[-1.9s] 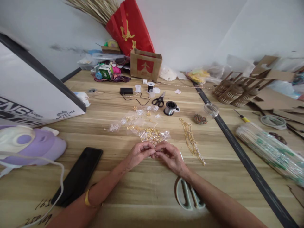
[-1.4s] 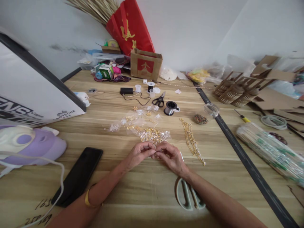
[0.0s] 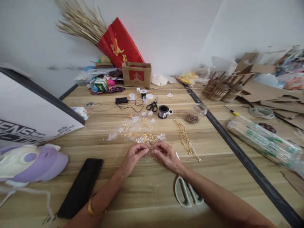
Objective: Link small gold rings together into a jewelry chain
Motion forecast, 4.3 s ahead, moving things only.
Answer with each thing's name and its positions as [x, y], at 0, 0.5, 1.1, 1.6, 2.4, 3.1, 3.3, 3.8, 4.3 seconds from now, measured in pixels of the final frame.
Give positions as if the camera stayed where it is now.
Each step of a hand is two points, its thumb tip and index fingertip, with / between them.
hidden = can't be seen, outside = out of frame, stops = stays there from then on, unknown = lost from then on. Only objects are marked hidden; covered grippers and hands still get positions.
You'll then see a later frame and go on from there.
left hand: [150, 150]/[149, 152] [151, 152]/[151, 155] [151, 153]/[149, 154] [147, 150]/[146, 152] [145, 149]/[145, 149] [151, 158]/[149, 157] stops
right hand: [154, 151]/[152, 149] [151, 157]/[151, 160] [151, 156]/[151, 161] [153, 151]/[151, 153] [153, 153]/[150, 153] [152, 157]/[149, 157] [152, 156]/[149, 156] [152, 157]/[149, 157] [153, 156]/[151, 158]

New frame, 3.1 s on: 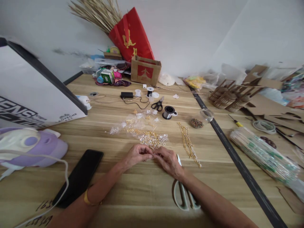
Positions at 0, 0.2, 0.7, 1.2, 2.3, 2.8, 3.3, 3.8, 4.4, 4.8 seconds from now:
small gold ring chain piece: [153, 155] [152, 154] [153, 154] [154, 155] [160, 148] [158, 152] hidden hidden hidden hidden
left hand: [154, 158]/[152, 156] [153, 156]/[151, 156] [154, 157]/[151, 154] [154, 156]/[152, 156] [150, 154]/[149, 155] [146, 157]/[147, 159] [148, 157]/[149, 159] [148, 160]/[149, 163] [149, 158]/[150, 161] [148, 157]/[148, 159]
right hand: [155, 157]/[152, 156] [155, 156]/[151, 155] [155, 156]/[152, 156] [156, 155]/[154, 157] [161, 148]/[161, 152] [159, 153]/[158, 155] [160, 159]/[159, 160] [161, 158]/[162, 161] [161, 157]/[159, 158] [160, 156]/[160, 158]

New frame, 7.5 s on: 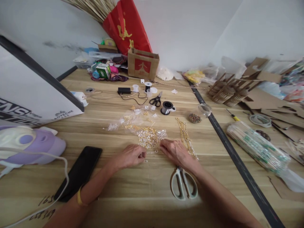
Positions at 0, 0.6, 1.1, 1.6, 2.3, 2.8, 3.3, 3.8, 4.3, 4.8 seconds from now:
left hand: [141, 159]/[143, 161] [142, 158]/[141, 161] [140, 158]/[140, 162] [141, 150]/[143, 153] [147, 147]/[146, 150] [147, 147]/[146, 150] [145, 147]/[143, 148] [136, 152]/[140, 153] [136, 154]/[138, 158] [135, 154]/[136, 158]
right hand: [160, 147]/[163, 151] [148, 163]/[146, 160] [145, 163]/[144, 160] [150, 158]/[151, 161] [157, 146]/[157, 149] stops

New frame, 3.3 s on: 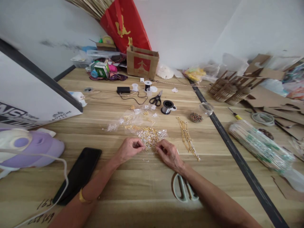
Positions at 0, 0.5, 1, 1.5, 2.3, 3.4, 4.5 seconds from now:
left hand: [145, 148]/[143, 149] [136, 153]/[140, 154] [136, 155]/[138, 159] [135, 155]/[136, 159] [146, 147]/[146, 151] [145, 150]/[146, 153] [148, 143]/[150, 143]
right hand: [157, 148]/[157, 150] [157, 148]/[157, 150] [157, 148]/[157, 150] [158, 147]/[157, 149] [165, 139]/[164, 150] stops

